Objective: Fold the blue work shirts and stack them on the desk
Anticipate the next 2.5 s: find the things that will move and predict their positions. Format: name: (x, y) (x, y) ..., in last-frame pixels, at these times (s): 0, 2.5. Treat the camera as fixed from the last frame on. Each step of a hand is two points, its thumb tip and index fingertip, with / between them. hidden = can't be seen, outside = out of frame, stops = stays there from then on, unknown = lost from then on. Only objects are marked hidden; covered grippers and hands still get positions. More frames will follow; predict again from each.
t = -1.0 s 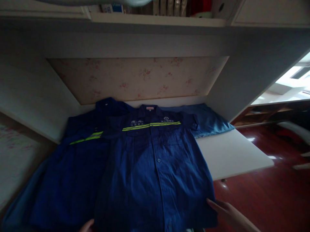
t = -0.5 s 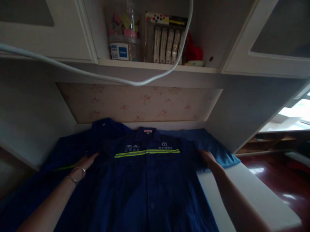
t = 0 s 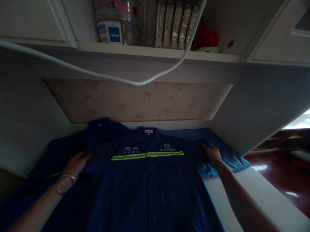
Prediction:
navy work shirt with two chest logos: (151, 184) (156, 223)
left hand: (93, 150)/(90, 152) (87, 200)/(91, 183)
right hand: (201, 144)/(202, 144) (217, 182)/(211, 174)

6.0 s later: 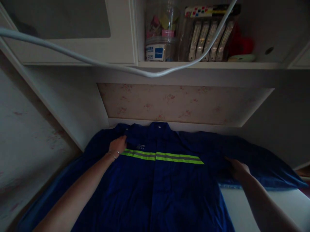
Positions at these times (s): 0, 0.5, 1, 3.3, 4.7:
left hand: (124, 141)/(125, 139) (101, 138)/(103, 136) (114, 131)/(111, 132) unknown

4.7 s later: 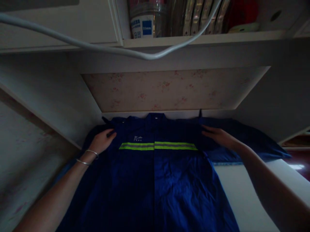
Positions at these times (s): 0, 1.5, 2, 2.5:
royal blue work shirt with reflective stripe: (154, 174) (154, 197) (160, 193) (166, 190)
left hand: (114, 133)/(112, 132) outside unknown

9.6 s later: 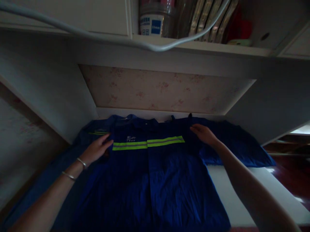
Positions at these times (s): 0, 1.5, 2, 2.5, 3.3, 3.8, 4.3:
royal blue work shirt with reflective stripe: (149, 174) (149, 187) (149, 191) (148, 196) (143, 168) (161, 182) (210, 136)
right hand: (190, 129)/(189, 129) outside/(219, 231) unknown

